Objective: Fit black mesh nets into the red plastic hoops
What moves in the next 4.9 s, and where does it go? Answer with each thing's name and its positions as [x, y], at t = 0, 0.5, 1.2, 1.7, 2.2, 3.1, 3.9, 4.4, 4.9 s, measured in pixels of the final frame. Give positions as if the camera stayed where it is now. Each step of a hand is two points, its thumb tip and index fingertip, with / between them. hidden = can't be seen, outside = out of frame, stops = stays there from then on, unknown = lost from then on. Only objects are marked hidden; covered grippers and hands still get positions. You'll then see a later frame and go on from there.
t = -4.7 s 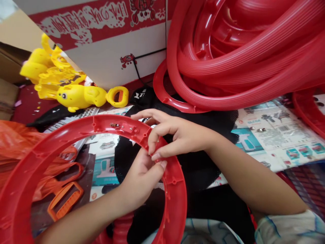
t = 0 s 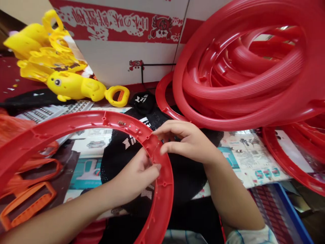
red plastic hoop: [79, 190] [88, 186] [85, 190] [81, 190] [92, 185] [85, 184] [84, 189] [88, 186] [92, 185]
left hand: [163, 165]/[163, 151] [166, 174]/[165, 167] [161, 151]/[155, 142] [164, 175]/[166, 157] unknown
right hand: [159, 145]/[155, 136] [158, 148]/[149, 150] [156, 146]/[144, 138] [159, 154]/[151, 157] [158, 158]/[154, 164] [148, 150]/[149, 147] [154, 151]/[146, 149] [150, 146]/[143, 145] [149, 144]/[144, 148]

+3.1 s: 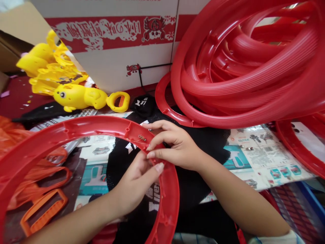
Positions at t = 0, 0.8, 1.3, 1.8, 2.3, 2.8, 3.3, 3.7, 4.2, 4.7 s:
red plastic hoop: [85, 193] [85, 198] [90, 195] [93, 194] [88, 198] [82, 192] [71, 187] [64, 176] [52, 179] [52, 186]
left hand: [163, 162]/[162, 152] [168, 169]/[169, 160] [164, 166]/[169, 153] [166, 166]/[169, 152] [166, 165]/[164, 158] [159, 155]/[158, 147] [147, 138]/[153, 135] [151, 145]/[160, 150] [138, 148]/[147, 133] [142, 140]/[142, 125]
right hand: [147, 154]/[148, 151] [153, 156]/[145, 155] [150, 151]/[143, 150] [148, 148]/[144, 152] [152, 154]/[148, 159] [161, 154]/[156, 156] [155, 155]/[151, 156] [155, 163]/[142, 162] [158, 148]/[156, 152] [151, 150]/[146, 152]

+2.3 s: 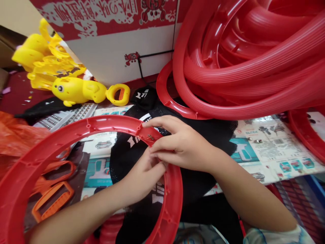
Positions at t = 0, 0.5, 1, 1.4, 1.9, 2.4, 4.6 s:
red plastic hoop: [90, 191] [83, 186] [71, 182] [62, 170] [47, 174] [49, 180] [93, 160]
left hand: [170, 159]/[167, 152] [162, 149]/[161, 141] [149, 130]/[155, 128] [154, 138]/[163, 143] [139, 141]/[149, 125] [143, 133]/[143, 117] [130, 121]/[137, 110]
right hand: [155, 148]/[151, 153] [164, 147]/[159, 149] [158, 148]/[154, 150] [158, 157]/[144, 155] [161, 141]/[158, 145] [154, 144]/[148, 145] unknown

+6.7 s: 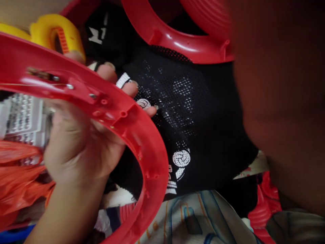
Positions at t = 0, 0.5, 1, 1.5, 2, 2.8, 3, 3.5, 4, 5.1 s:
black mesh net with Throw Ball logo: [180, 119] [180, 119] [180, 119] [180, 119] [190, 123] [189, 97] [219, 66] outside [219, 91] [170, 127]
left hand: [61, 85]/[74, 50] [75, 88]/[70, 39] unknown

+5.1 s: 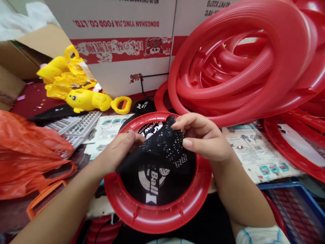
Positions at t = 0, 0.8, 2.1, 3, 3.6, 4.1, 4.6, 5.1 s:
black mesh net with Throw Ball logo: [158, 150] [151, 167] [161, 162] [150, 166] [145, 154] [149, 161] [155, 200] [165, 199]
left hand: [136, 129]/[144, 146] [142, 149]/[132, 136] [132, 141]/[141, 127] [153, 164]/[161, 145] [148, 140]/[144, 136] unknown
right hand: [182, 143]/[175, 126] [159, 149]/[155, 128] [164, 136]/[163, 136] [162, 179]/[156, 177] [154, 184]/[145, 126] [167, 144]/[152, 124] [169, 160]/[154, 149] [158, 153]/[154, 153]

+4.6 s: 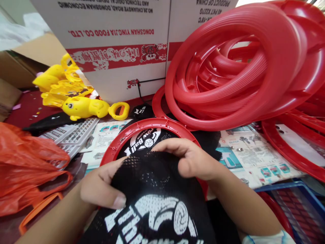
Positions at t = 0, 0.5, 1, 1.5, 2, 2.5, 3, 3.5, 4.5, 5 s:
red plastic hoop: [152, 180] [152, 180] [155, 193] [143, 172] [146, 157] [153, 185] [149, 171] [144, 168] [143, 167] [144, 172]
black mesh net with Throw Ball logo: [152, 213] [164, 209] [164, 194] [157, 166] [158, 156] [158, 173] [158, 167] [154, 166] [152, 167] [152, 170]
left hand: [126, 205]/[145, 171] [144, 152]/[146, 149] [138, 136]/[138, 123] [138, 133]/[141, 125] [138, 136]/[140, 130] [146, 132]/[148, 135] [149, 143]/[147, 148] [147, 137]/[147, 141] [142, 141]/[138, 148] [147, 140]/[151, 138]
right hand: [165, 172]/[151, 158] [155, 161]/[151, 160] [155, 153]/[145, 156] [165, 132]/[159, 131] [162, 140]/[159, 141] [159, 159]/[154, 171] [159, 140]/[153, 140] [158, 142]/[152, 142] [160, 138]/[154, 135] [162, 141]/[157, 141]

